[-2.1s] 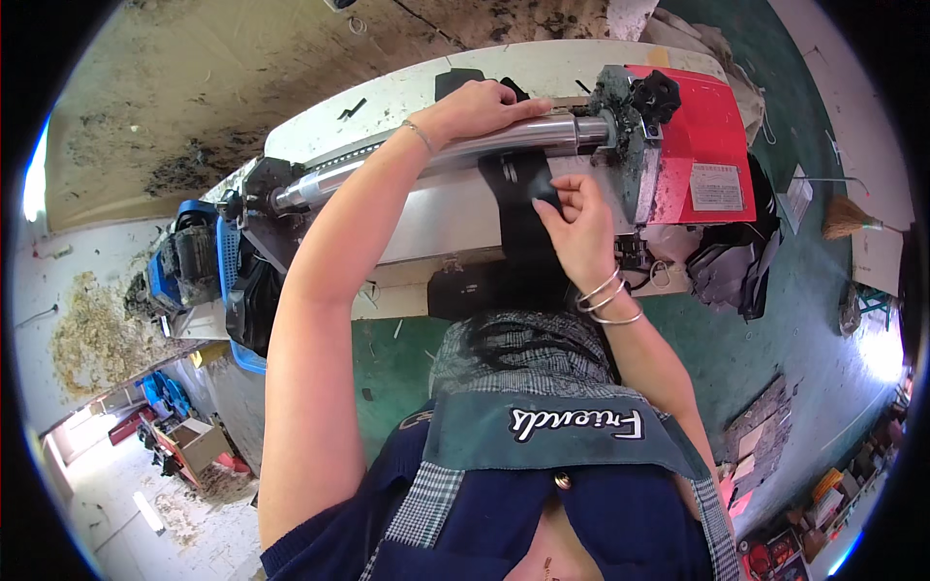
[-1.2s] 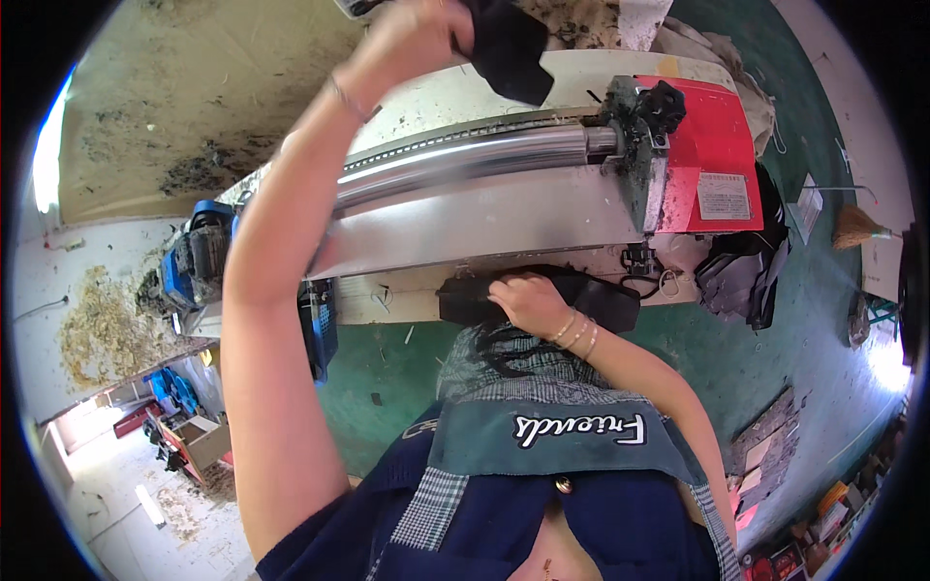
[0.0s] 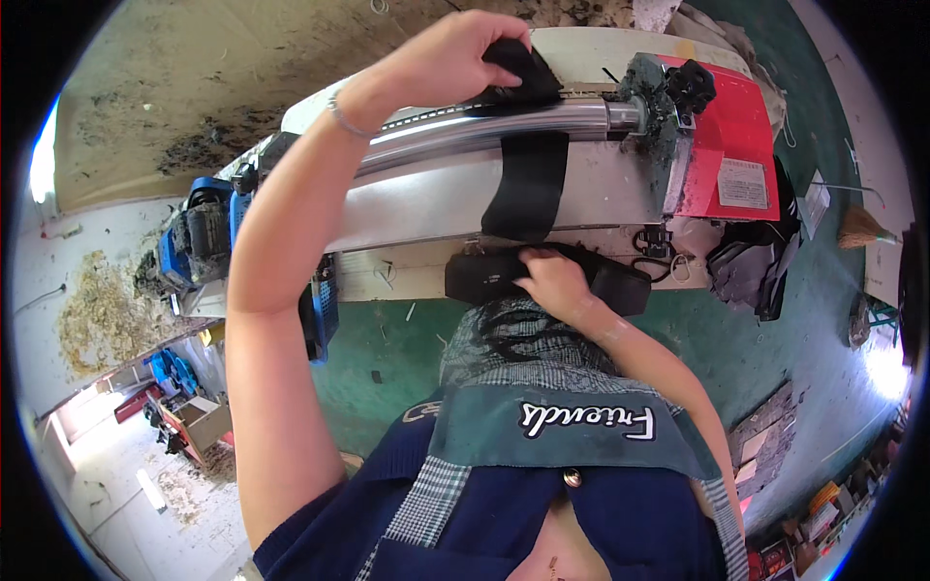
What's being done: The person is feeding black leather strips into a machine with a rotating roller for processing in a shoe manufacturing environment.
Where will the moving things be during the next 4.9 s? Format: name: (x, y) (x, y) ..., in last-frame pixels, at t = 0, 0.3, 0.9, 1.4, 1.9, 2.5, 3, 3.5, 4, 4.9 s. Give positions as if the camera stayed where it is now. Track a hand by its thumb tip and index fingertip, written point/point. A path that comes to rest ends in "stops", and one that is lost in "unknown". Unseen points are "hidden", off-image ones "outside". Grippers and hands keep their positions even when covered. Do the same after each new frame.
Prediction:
black leather strip: (533, 163) (490, 37) (523, 74) hidden hidden hidden hidden hidden hidden hidden
black leather strip: (559, 276) (556, 273) (543, 186) (507, 38) outside hidden hidden hidden hidden hidden
black leather strip: hidden hidden hidden (556, 272) (555, 281) (662, 336) (552, 257) (523, 202) (482, 43) hidden
black leather strip: hidden hidden hidden hidden hidden hidden hidden (554, 277) (525, 267) (497, 50)
bundle of black leather strips: hidden hidden hidden hidden hidden (742, 139) (747, 159) stops
left hand: (515, 81)/(526, 63) outside (523, 115)/(505, 99) outside unknown
right hand: (521, 281)/(526, 263) (504, 280)/(504, 271) (568, 234)/(578, 218) (498, 270)/(501, 264) (542, 283)/(538, 277) (678, 347)/(680, 349) (566, 247)/(561, 250) (527, 288)/(530, 266) (514, 283)/(513, 278) (530, 278)/(517, 268)

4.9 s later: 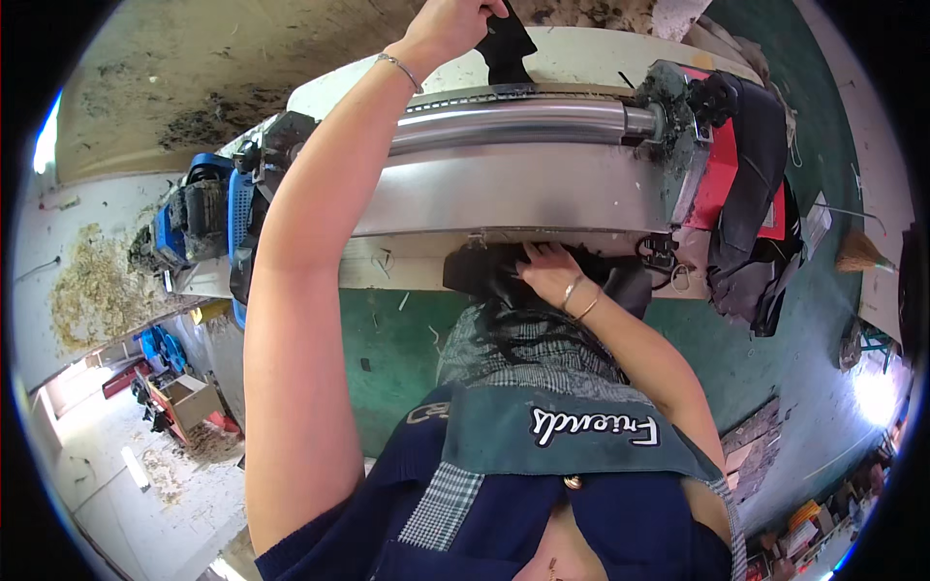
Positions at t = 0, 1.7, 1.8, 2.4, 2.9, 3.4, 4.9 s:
black leather strip: (538, 276) (520, 292) (525, 295) (569, 304) (563, 270) (587, 262) hidden
right hand: (527, 278)/(514, 267) (515, 315)/(521, 298) (518, 323)/(526, 305) (594, 345)/(619, 322) (536, 321)/(551, 267) (614, 273)/(624, 244) (506, 269)/(511, 260)

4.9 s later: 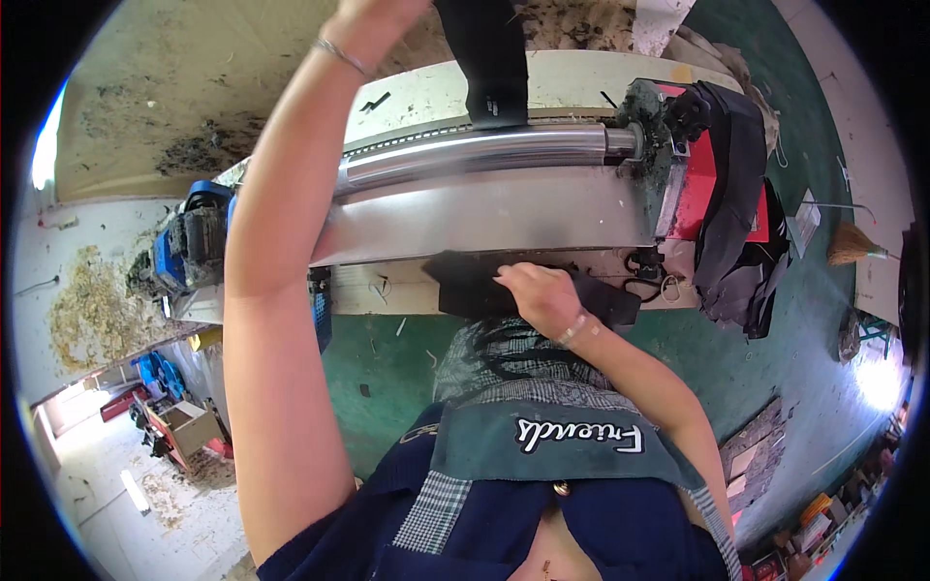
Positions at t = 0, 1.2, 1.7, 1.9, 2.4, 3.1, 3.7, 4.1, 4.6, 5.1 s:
black leather strip: (487, 51) (522, 98) hidden hidden hidden hidden hidden hidden hidden hidden
black leather strip: hidden (537, 347) (537, 241) (544, 216) (533, 66) hidden hidden hidden hidden hidden
black leather strip: hidden hidden hidden (532, 308) (544, 355) (581, 392) (606, 389) (553, 335) (535, 235) (530, 128)
left hand: outside (504, 108)/(523, 110) (556, 112)/(528, 123) (555, 130)/(514, 133) (441, 12)/(466, 7) unknown
right hand: (507, 286)/(512, 277) (580, 318)/(578, 307) (560, 228)/(575, 234) (549, 290)/(569, 293) (543, 399)/(570, 386) (577, 412)/(607, 426) (625, 411)/(652, 402) (557, 343)/(552, 320) (534, 212)/(525, 208) (494, 287)/(493, 271)

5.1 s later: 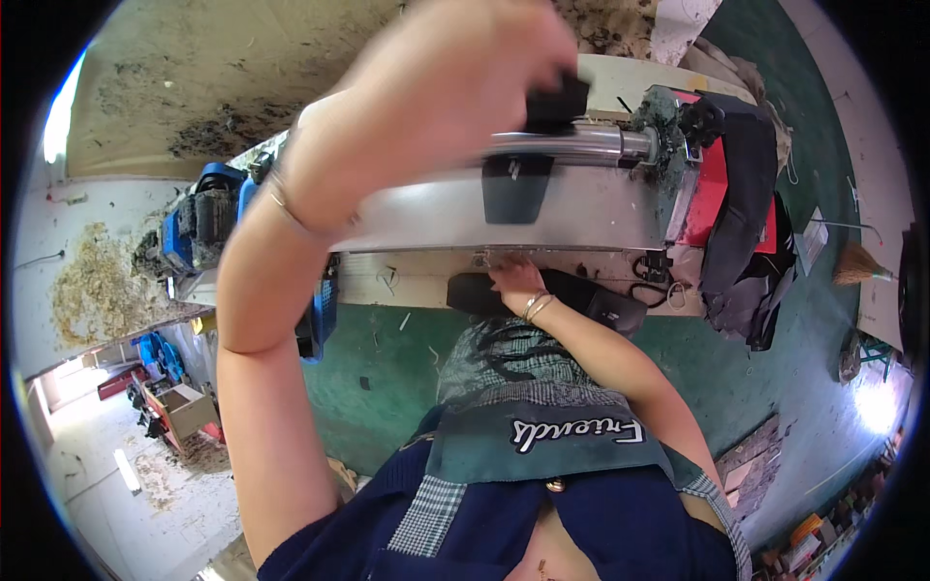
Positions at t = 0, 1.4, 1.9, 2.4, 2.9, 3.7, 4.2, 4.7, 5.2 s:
black leather strip: (552, 295) (498, 52) (531, 115) hidden hidden hidden hidden hidden hidden
black leather strip: hidden (538, 290) (542, 215) (507, 65) hidden hidden hidden hidden hidden
black leather strip: hidden hidden (532, 287) (541, 297) (536, 223) (503, 54) (519, 89) hidden hidden
black leather strip: hidden hidden hidden hidden hidden (518, 293) (536, 205) (537, 64) hidden
black leather strip: hidden hidden hidden hidden hidden hidden hidden (536, 296) (557, 298)
left hand: (502, 74)/(549, 73) outside (533, 139)/(513, 119) unknown
right hand: (495, 287)/(494, 271) (509, 289)/(506, 274) (554, 292)/(561, 278) (500, 286)/(494, 278) (560, 205)/(573, 194) (511, 295)/(512, 285) (562, 228)/(583, 206) (495, 282)/(491, 276) (518, 294)/(517, 288)

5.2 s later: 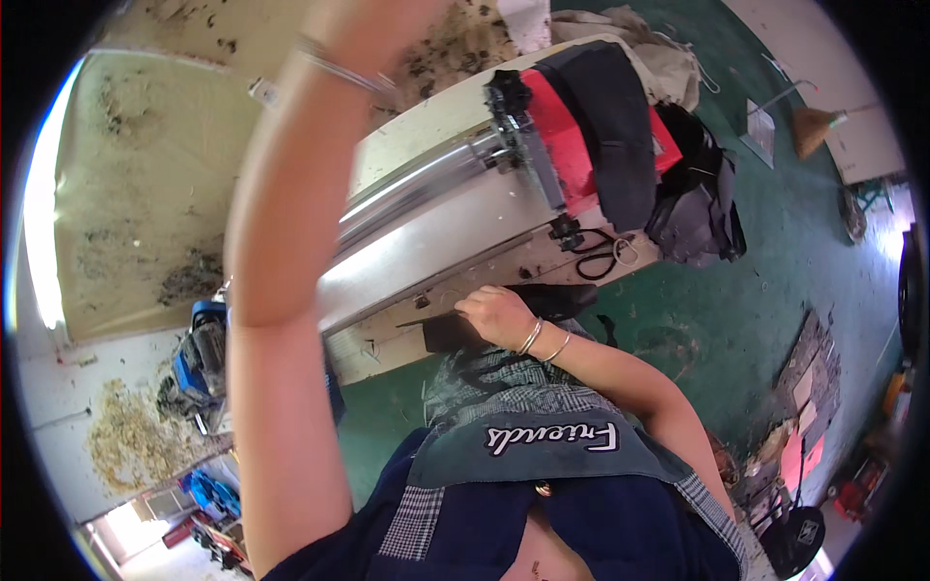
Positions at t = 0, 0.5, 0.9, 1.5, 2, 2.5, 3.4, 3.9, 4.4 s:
black leather strip: (501, 308) (485, 315) (445, 263) (348, 162) (405, 154) hidden hidden hidden hidden
black leather strip: hidden hidden hidden (488, 319) (449, 280) (403, 228) (397, 157) hidden hidden
black leather strip: hidden hidden hidden hidden (437, 325) (488, 313) (434, 237) (334, 163) hidden
left hand: outside (467, 154)/(454, 137) (419, 164)/(406, 147) (300, 121)/(305, 74) (394, 167)/(403, 173) (374, 181)/(374, 161) (412, 171)/(400, 180) (306, 130)/(303, 109) unknown
right hand: (465, 320)/(463, 315) (486, 329)/(481, 323) (446, 244)/(459, 239) (462, 320)/(456, 314) (463, 266)/(469, 253) (468, 319)/(472, 309) (454, 263)/(465, 255) (475, 309)/(468, 301) (579, 300)/(579, 296)

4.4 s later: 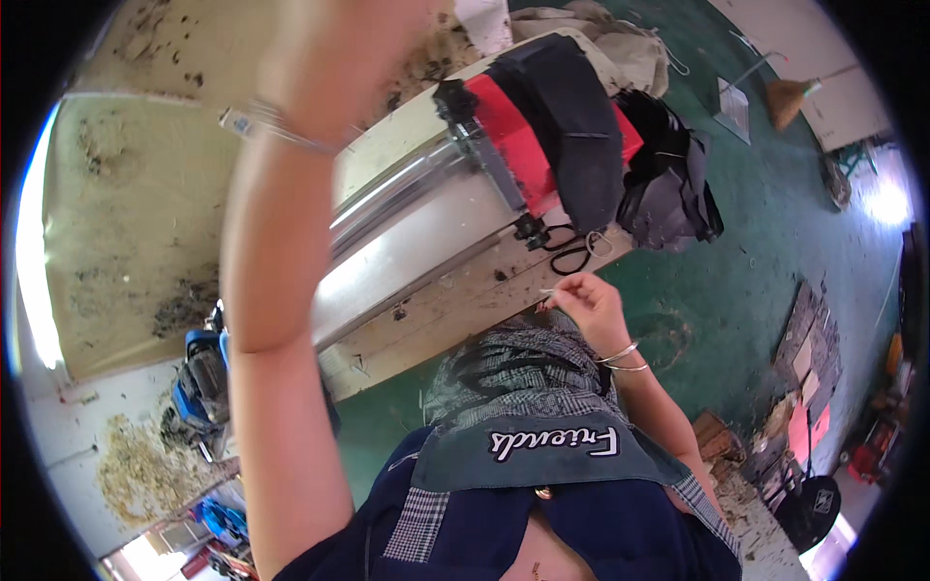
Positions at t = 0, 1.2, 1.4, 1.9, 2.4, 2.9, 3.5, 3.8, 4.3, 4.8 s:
bundle of black leather strips: (574, 123) (575, 21) (649, 110) (683, 175) (688, 220) (685, 237) (668, 252) (671, 266) (696, 265) (658, 190)
thin rubber band: (549, 293) (798, 214) (791, 264) (738, 277) (738, 291) (726, 313) (713, 322) (714, 339) (691, 274) (682, 157)
right hand: (557, 296)/(556, 293) (756, 228)/(784, 138) (734, 273)/(772, 97) (708, 239)/(727, 204) (708, 250)/(740, 226) (709, 262)/(728, 251) (688, 275)/(707, 266) (685, 312)/(701, 295) (755, 308)/(763, 287) (712, 141)/(729, 144)

